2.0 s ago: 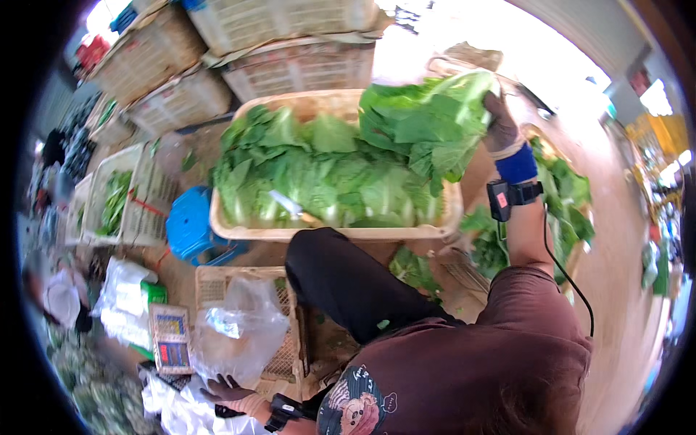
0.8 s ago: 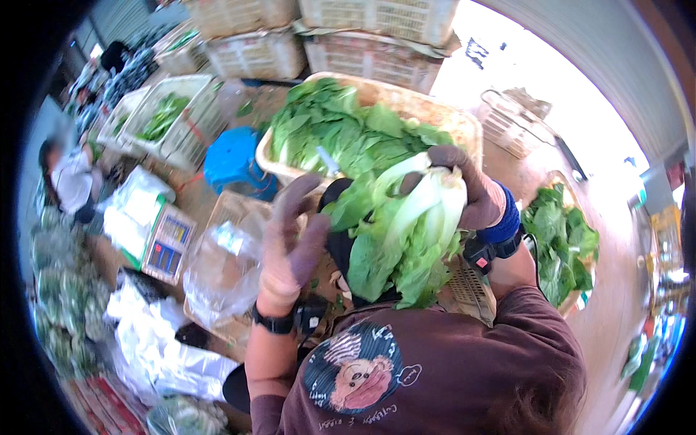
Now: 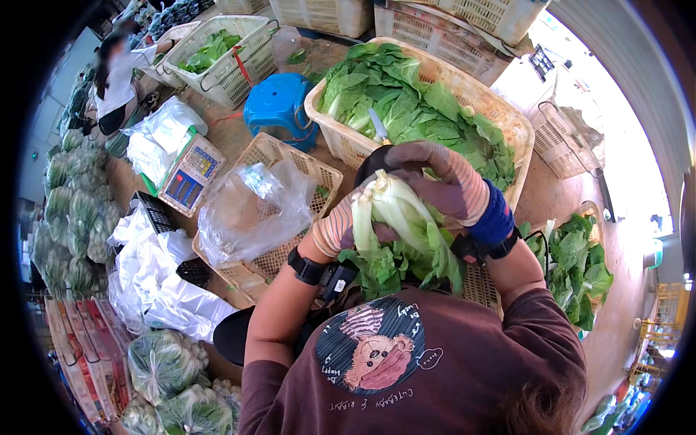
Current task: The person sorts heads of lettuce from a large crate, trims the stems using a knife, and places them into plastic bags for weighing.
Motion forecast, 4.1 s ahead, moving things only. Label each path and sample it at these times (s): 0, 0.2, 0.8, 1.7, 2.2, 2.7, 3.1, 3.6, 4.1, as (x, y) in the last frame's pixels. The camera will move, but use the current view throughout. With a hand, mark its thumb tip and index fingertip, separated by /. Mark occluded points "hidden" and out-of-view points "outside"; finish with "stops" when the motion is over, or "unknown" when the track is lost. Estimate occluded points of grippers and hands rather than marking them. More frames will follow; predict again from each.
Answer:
large leafy lettuce head: (400, 228) (394, 225) (389, 226) (373, 197) (324, 191) (309, 204) (362, 192) (478, 236) (528, 299)
knife with wooden handle: (380, 126) (380, 126) (380, 126) (380, 126) (380, 126) (376, 133) (441, 124) (517, 230) (547, 278)
left hand: (394, 244)/(405, 192) (395, 239)/(398, 182) (410, 238)/(406, 174) (388, 200)/(363, 165) (275, 159)/(299, 143) (254, 181)/(272, 164) (362, 164)/(354, 143) (495, 248)/(489, 210) (524, 310)/(549, 281)
right hand: (409, 197)/(392, 159) (407, 203)/(391, 166) (405, 220)/(383, 180) (399, 184)/(391, 158) (576, 215)/(579, 204) (378, 146)/(387, 143) (437, 136)/(435, 139) (513, 253)/(524, 236) (537, 294)/(541, 288)

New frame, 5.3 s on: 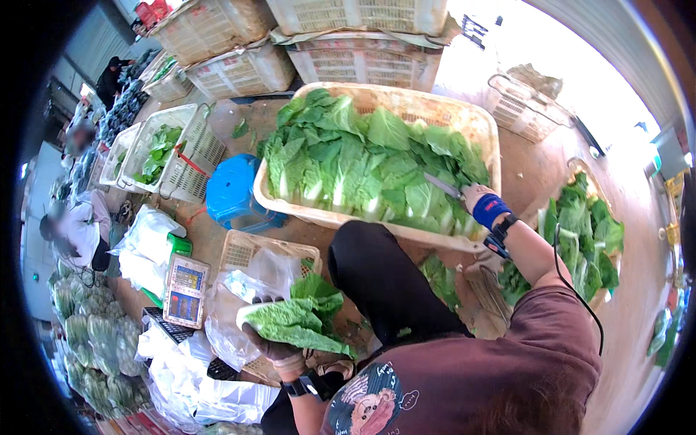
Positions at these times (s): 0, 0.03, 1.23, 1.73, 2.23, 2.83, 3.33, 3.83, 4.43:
large leafy lettuce head: (294, 321) (293, 321) (268, 303) (284, 349) (293, 368) (310, 345) (311, 381) (346, 385) (326, 348)
lettuce head with white stem: hidden hidden (347, 106) (317, 234) (325, 274) (283, 287) (349, 338) (375, 334) (323, 285)
left hand: (242, 328)/(257, 300) (242, 331)/(255, 304) (244, 319)/(249, 287) (295, 373)/(281, 308) (309, 387)/(291, 338) (331, 368)/(311, 326) (312, 403)/(328, 366) (350, 412)/(368, 371) (349, 364)/(322, 322)
right hand: (465, 199)/(467, 196) (463, 194)/(466, 191) (350, 113)/(348, 70) (326, 256)/(275, 206) (339, 295)/(274, 257) (296, 314)/(267, 271) (325, 339)/(320, 321) (453, 289)/(455, 272) (330, 318)/(308, 270)

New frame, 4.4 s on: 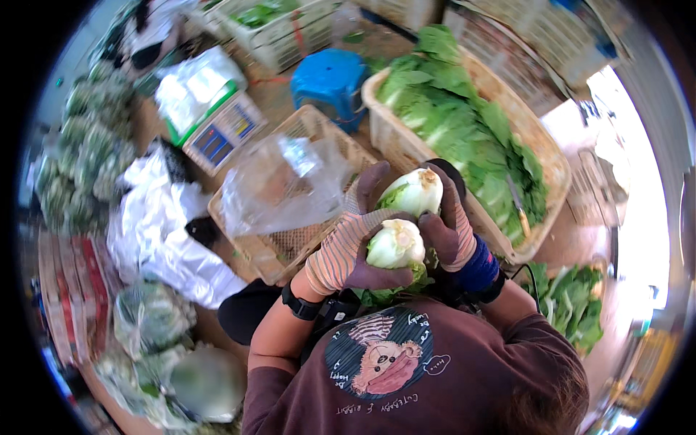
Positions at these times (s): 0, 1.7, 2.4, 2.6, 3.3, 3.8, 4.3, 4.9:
large leafy lettuce head: (394, 250) (290, 189) (313, 191) (314, 189) (316, 199) stops
lettuce head with white stem: (413, 194) (280, 171) (311, 177) (316, 176) (318, 189) stops
clear plastic bag: (285, 183) (287, 199) (307, 195) (298, 199) (316, 208) (315, 212) (314, 204) (299, 207)
left hand: (407, 278)/(414, 220) (282, 209)/(272, 163) (288, 187)/(282, 192) (268, 238)/(254, 236) (295, 233)/(289, 213) (301, 253)/(286, 229) (294, 254)/(293, 231) (297, 252)/(288, 236)
right hand: (422, 221)/(422, 169) (327, 155)/(322, 159) (346, 152)/(347, 147) (345, 137)/(344, 126) (335, 182)/(335, 178) (320, 178)/(325, 174) (334, 185)/(339, 186) (447, 101)/(450, 90)

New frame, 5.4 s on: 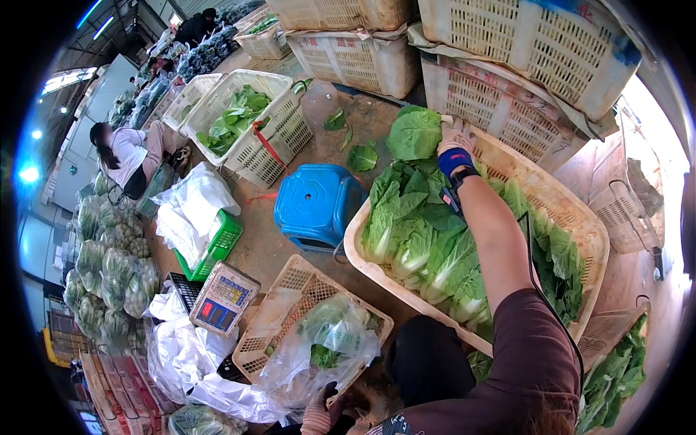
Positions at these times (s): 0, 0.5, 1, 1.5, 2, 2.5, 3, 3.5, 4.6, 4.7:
slender lettuce head: (415, 134) (481, 164) (391, 336) (406, 392) outside (341, 412) (334, 385) (310, 386) (310, 401) (322, 424)
plump lettuce head: hidden hidden hidden hidden hidden hidden hidden hidden (447, 219) (443, 271)
left hand: (343, 402)/(333, 388) (367, 344)/(366, 325) (379, 340)/(381, 306) (353, 381)/(392, 338) (430, 414)/(430, 384) (304, 374)/(330, 368) (307, 383)/(303, 356) (301, 385)/(301, 363) (315, 412)/(298, 388) (345, 424)/(319, 403)
right hand: (440, 141)/(444, 124) (472, 174)/(448, 161) (464, 275)/(448, 242) (444, 363)/(429, 338) (438, 396)/(418, 388) (570, 234)/(558, 223) (507, 157)/(495, 155) (435, 127)/(441, 128) (450, 243)/(489, 189) (439, 304)/(487, 240)

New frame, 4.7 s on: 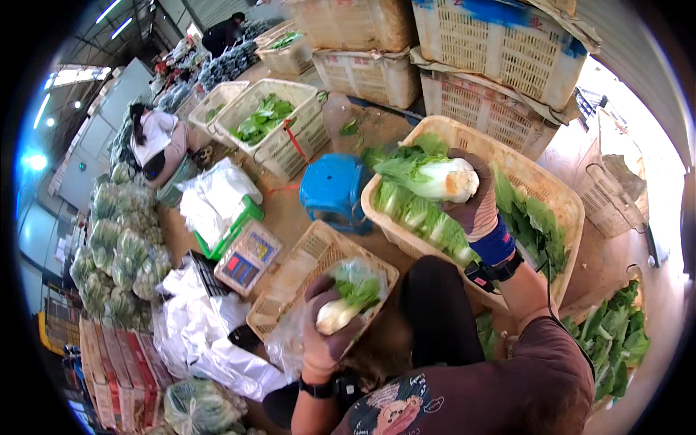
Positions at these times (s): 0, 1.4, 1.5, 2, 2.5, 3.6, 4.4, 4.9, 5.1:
slender lettuce head: (345, 307) (368, 393) (374, 390) (324, 393) (246, 323) (317, 373) (359, 331) (320, 343) (327, 321)
plump lettuce head: (433, 177) (374, 315) (367, 314) (384, 295) (417, 339) (306, 345) (341, 330) (311, 342) (324, 303)
clear plastic bag: (326, 313) (326, 313) (326, 313) (326, 313) (326, 313) (326, 313) (326, 313) (312, 333) (312, 323)
left hand: (363, 319)/(343, 293) (382, 406)/(385, 377) (387, 404)/(387, 373) (347, 404)/(323, 380) (225, 343)/(250, 300) (347, 378)/(282, 343) (313, 359)/(277, 348) (280, 349)/(283, 349) (266, 357)/(277, 349)
right hand: (433, 203)/(457, 156) (401, 334)/(382, 342) (399, 336)/(379, 347) (397, 307)/(393, 241) (426, 317)/(429, 287) (314, 361)/(298, 316) (349, 342)/(342, 311) (328, 346)/(288, 343) (315, 321)/(308, 314)

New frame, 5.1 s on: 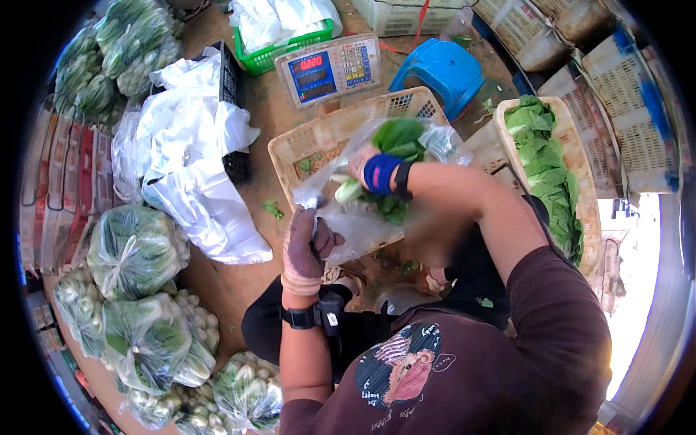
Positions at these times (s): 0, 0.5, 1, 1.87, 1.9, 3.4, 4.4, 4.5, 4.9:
slender lettuce head: (368, 196) (336, 207) (352, 194) (352, 192) (351, 192) (340, 200) (428, 196) stops
plump lettuce head: (375, 174) (341, 185) (349, 179) (341, 175) (340, 175) (338, 186) (412, 179) stops
lettuce head with browned stem: hidden hidden hidden hidden hidden hidden (543, 132) (558, 145) (580, 219)
clear plastic bag: (370, 190) (352, 187) (364, 183) (363, 177) (361, 176) (385, 165) (438, 172) stops
left hand: (305, 210)/(321, 205) (272, 209)/(306, 187) (249, 198)/(273, 181) (271, 194)/(299, 179) (271, 194)/(297, 179) (268, 185)/(290, 183) (370, 192)/(356, 175) (399, 187)/(386, 169) (547, 244)/(561, 180)
right hand: (354, 189)/(345, 177) (336, 210)/(317, 208) (429, 121)/(421, 128) (345, 179)/(329, 156) (346, 180)/(331, 157) (355, 198)/(337, 176) (533, 146)/(546, 124) (544, 159)/(563, 136) (565, 237)/(592, 194)

